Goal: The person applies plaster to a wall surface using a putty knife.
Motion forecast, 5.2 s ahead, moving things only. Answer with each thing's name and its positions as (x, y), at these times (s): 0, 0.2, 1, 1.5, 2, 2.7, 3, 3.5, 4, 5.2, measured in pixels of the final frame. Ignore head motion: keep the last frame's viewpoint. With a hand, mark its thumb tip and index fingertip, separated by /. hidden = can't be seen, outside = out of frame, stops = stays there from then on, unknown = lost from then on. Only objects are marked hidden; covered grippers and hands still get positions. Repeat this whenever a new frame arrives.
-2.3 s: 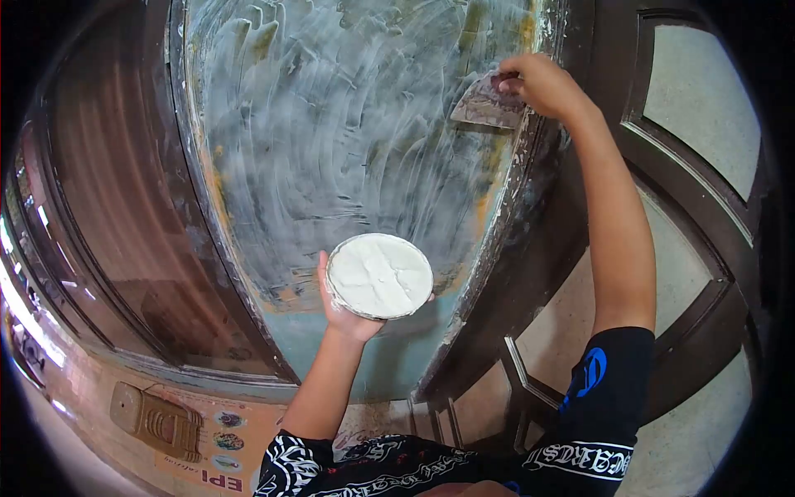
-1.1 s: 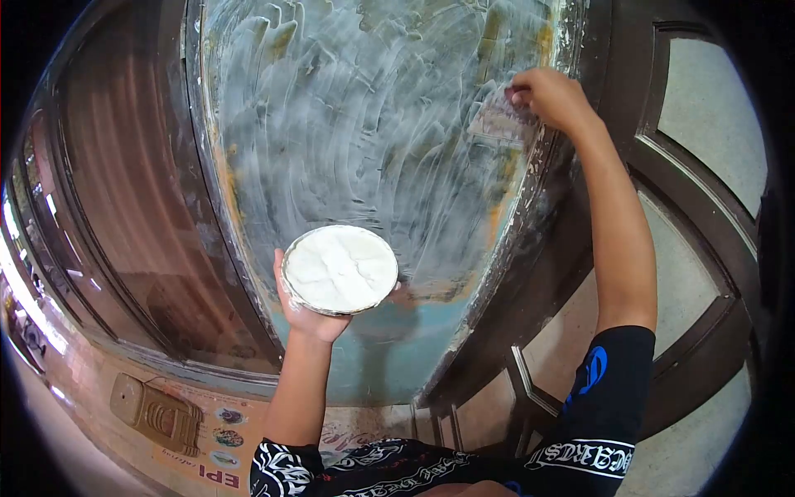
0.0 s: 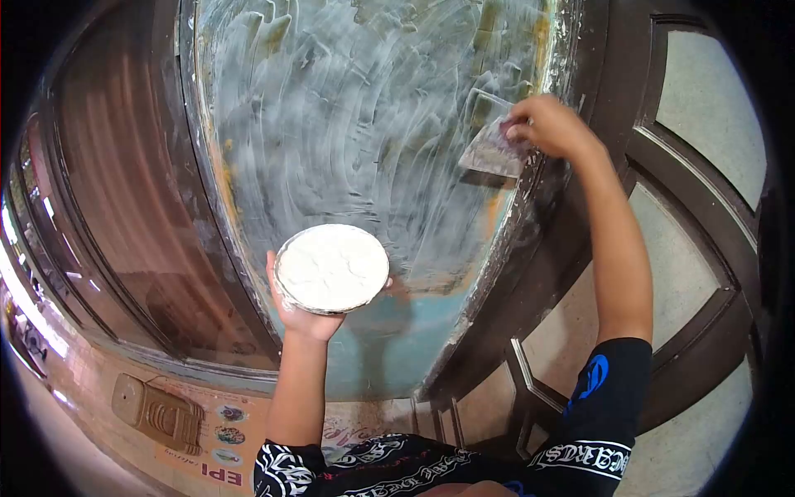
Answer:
round tub of white plaster: (330, 268) (332, 268) (329, 269) (326, 263) (317, 263) (310, 260) (300, 265) (299, 271) (304, 275) (303, 278)
plaster-smeared red putty knife: (496, 149) (506, 116) (490, 155) (502, 117) (499, 100) (530, 29) (466, 175) (495, 118) (518, 70) (504, 124)
left hand: (269, 254)/(323, 227) (266, 256)/(320, 230) (266, 256)/(319, 232) (261, 252)/(315, 226) (254, 253)/(304, 227) (247, 251)/(297, 223) (242, 261)/(287, 231) (242, 265)/(287, 235) (245, 267)/(296, 238) (244, 273)/(295, 242)
right hand: (514, 129)/(513, 120) (526, 102)/(525, 96) (509, 141)/(507, 132) (522, 99)/(520, 90) (520, 87)/(517, 75) (554, 18)/(561, 19) (480, 158)/(478, 149) (520, 99)/(523, 89) (540, 66)/(543, 62) (527, 115)/(534, 109)

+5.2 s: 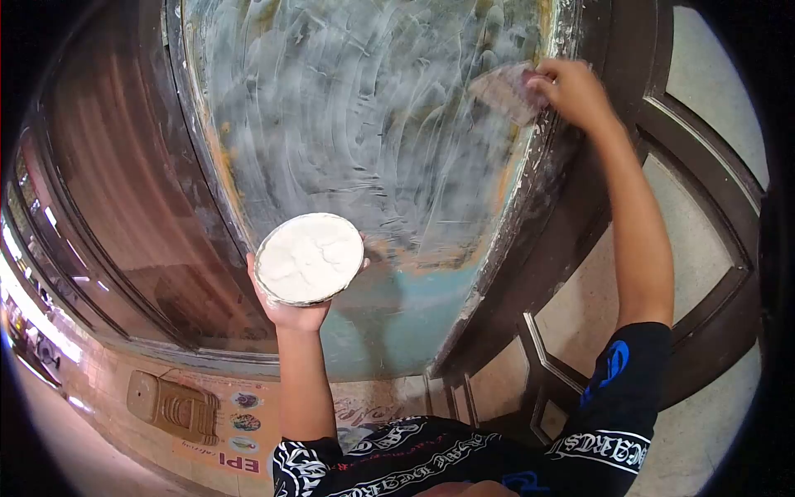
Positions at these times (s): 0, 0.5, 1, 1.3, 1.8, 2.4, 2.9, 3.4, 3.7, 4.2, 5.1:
round tub of white plaster: (309, 258) (316, 261) (310, 265) (315, 264) (309, 272) (341, 334) (357, 361) (334, 355) (336, 350) (329, 346) (318, 338)
plaster-smeared red putty knife: (511, 92) (482, 191) (492, 143) (525, 31) (475, 134) (365, 289) (367, 290) (389, 301) (370, 330) (362, 321) (357, 319)
left hand: (248, 257)/(300, 222) (256, 258)/(307, 222) (248, 264)/(297, 229) (251, 259)/(305, 222) (247, 274)/(290, 238) (285, 315)/(338, 288) (306, 339)/(352, 320) (280, 341)/(333, 317) (287, 337)/(331, 313) unknown
right hand: (534, 83)/(541, 77) (499, 171)/(498, 164) (512, 123)/(516, 112) (544, 12)/(540, 4) (491, 111)/(502, 104) (374, 264)/(368, 269) (383, 274)/(378, 279) (407, 290)/(399, 283) (382, 308)/(372, 298) (374, 299)/(364, 290) (365, 294)/(356, 288)

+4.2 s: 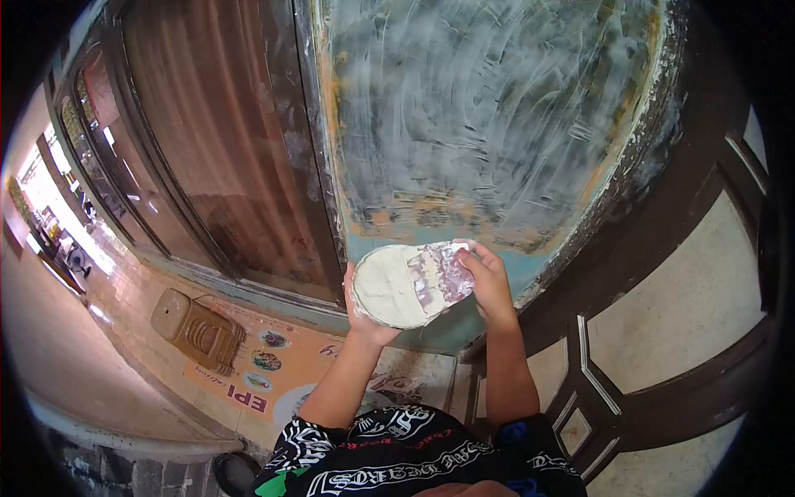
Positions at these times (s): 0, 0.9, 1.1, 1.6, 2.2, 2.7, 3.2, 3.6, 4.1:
round tub of white plaster: (401, 294) (392, 283) (394, 282) (406, 271) (461, 246) (519, 212) (547, 195) (538, 197) (507, 193)
plaster-smeared red putty knife: (440, 276) (436, 273) (438, 270) (454, 259) (505, 238) (560, 168) (595, 115) (625, 29) (629, 3)
right hand: (458, 257)/(449, 246) (452, 249)/(443, 242) (453, 247)/(445, 241) (472, 236)/(464, 229) (522, 215)/(512, 209) (584, 152)/(572, 150) (621, 109)/(623, 112) (641, 18)/(648, 19) outside

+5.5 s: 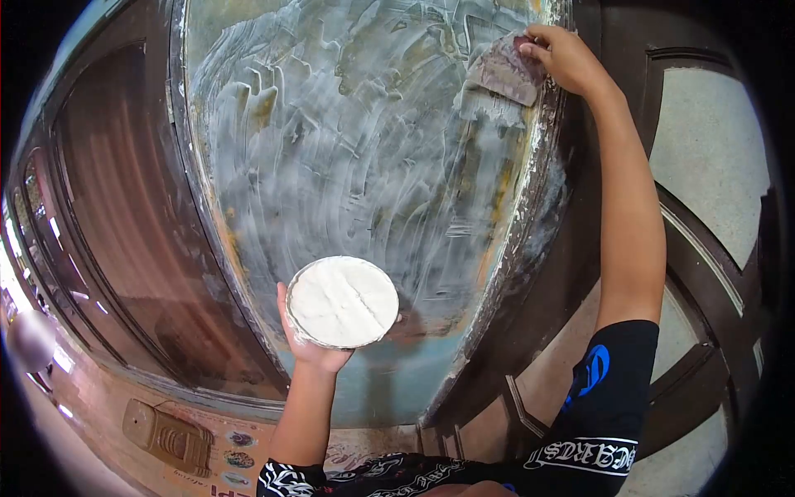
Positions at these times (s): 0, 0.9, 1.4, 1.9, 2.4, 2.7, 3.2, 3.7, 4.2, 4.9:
round tub of white plaster: (342, 302) (334, 306) (332, 313) stops
plaster-smeared red putty knife: (506, 71) (494, 110) (498, 122) (490, 136) (501, 133) (518, 58) (519, 53) (512, 66) (495, 116) (509, 81)
left hand: (279, 285)/(335, 261) (275, 291)/(325, 269) (272, 297)/(323, 274) (265, 300)/(314, 275) (268, 297)/(316, 274) (270, 296)/(319, 273) stops
right hand: (522, 47)/(527, 44) (505, 83)/(509, 76) (507, 95)/(511, 87) (502, 110)/(505, 101) (516, 102)/(517, 92) (536, 37)/(541, 34) (535, 32)/(542, 28) (526, 43)/(529, 38) (512, 86)/(510, 84) (531, 55)/(533, 53)

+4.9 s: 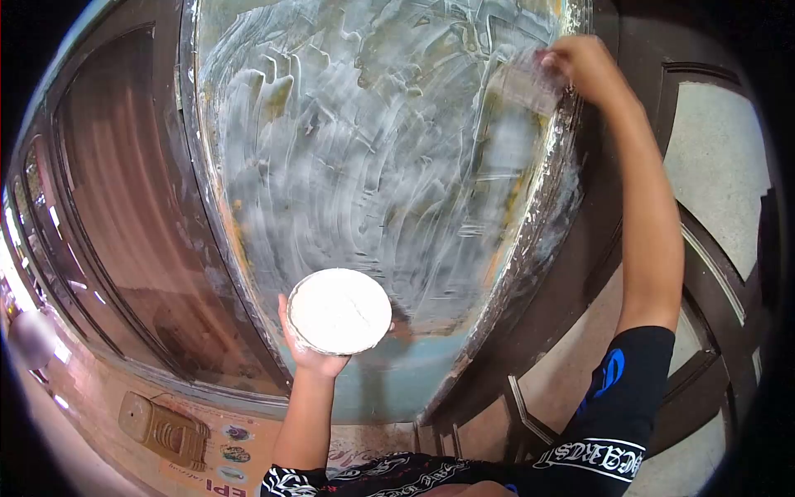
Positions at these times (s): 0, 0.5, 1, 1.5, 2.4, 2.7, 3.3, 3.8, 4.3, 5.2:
round tub of white plaster: (339, 312) (341, 312) (341, 312) (341, 313) (334, 325) (328, 355) (312, 371) (328, 367) (343, 361) (360, 365)
plaster-smeared red putty knife: (528, 83) (505, 132) (479, 203) (504, 134) (525, 93) (527, 103) (508, 105) (527, 86) (518, 94) (484, 190)
left hand: (279, 299)/(327, 275) (280, 297)/(331, 274) (282, 300)/(332, 276) (282, 300)/(332, 277) (274, 312)/(323, 288) (274, 339)/(325, 317) (260, 358)/(308, 335) (274, 359)/(319, 334) (292, 353)/(337, 327) (311, 354)/(353, 331)
right hand: (551, 60)/(553, 58) (526, 112)/(526, 109) (496, 182)/(498, 176) (530, 114)/(532, 107) (541, 121)/(545, 113) (527, 130)/(539, 109) (525, 131)/(518, 107) (526, 117)/(523, 101) (507, 131)/(508, 112) (471, 228)/(475, 206)

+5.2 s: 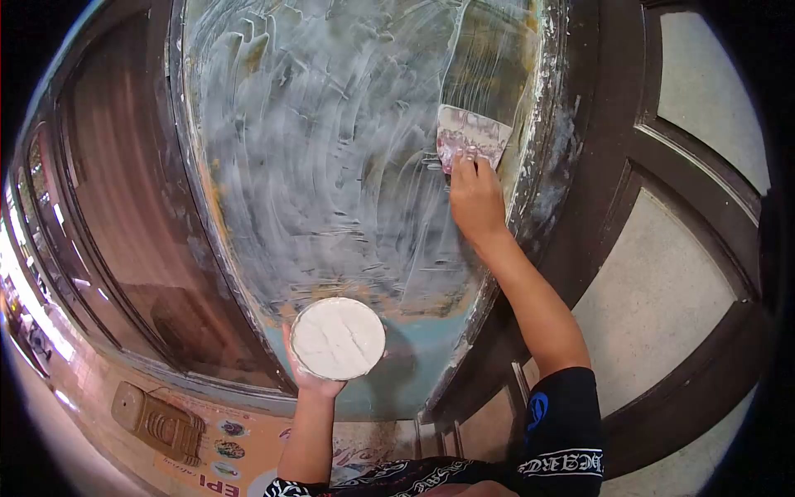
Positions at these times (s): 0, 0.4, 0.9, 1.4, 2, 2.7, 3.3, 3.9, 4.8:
round tub of white plaster: (337, 338) (322, 352) (313, 335) (317, 316) (311, 321) (315, 337) (306, 342) (319, 339) (311, 344)
plaster-smeared red putty knife: (470, 137) (492, 115) (501, 6) (503, 9) (494, 40) (477, 130) (504, 94) (482, 101) (469, 89)
left hand: (282, 322)/(331, 299) (268, 338)/(316, 313) (259, 322)/(305, 297) (262, 302)/(313, 279) (258, 306)/(313, 283) (262, 316)/(319, 295) (251, 320)/(309, 298) (267, 317)/(322, 297) (261, 325)/(316, 304)
right hand: (459, 180)/(461, 155) (526, 142)/(515, 118) outside outside (519, 24)/(513, 18) (504, 111)/(487, 99) (528, 95)/(524, 93) (529, 90)/(505, 82) (504, 78)/(494, 70)

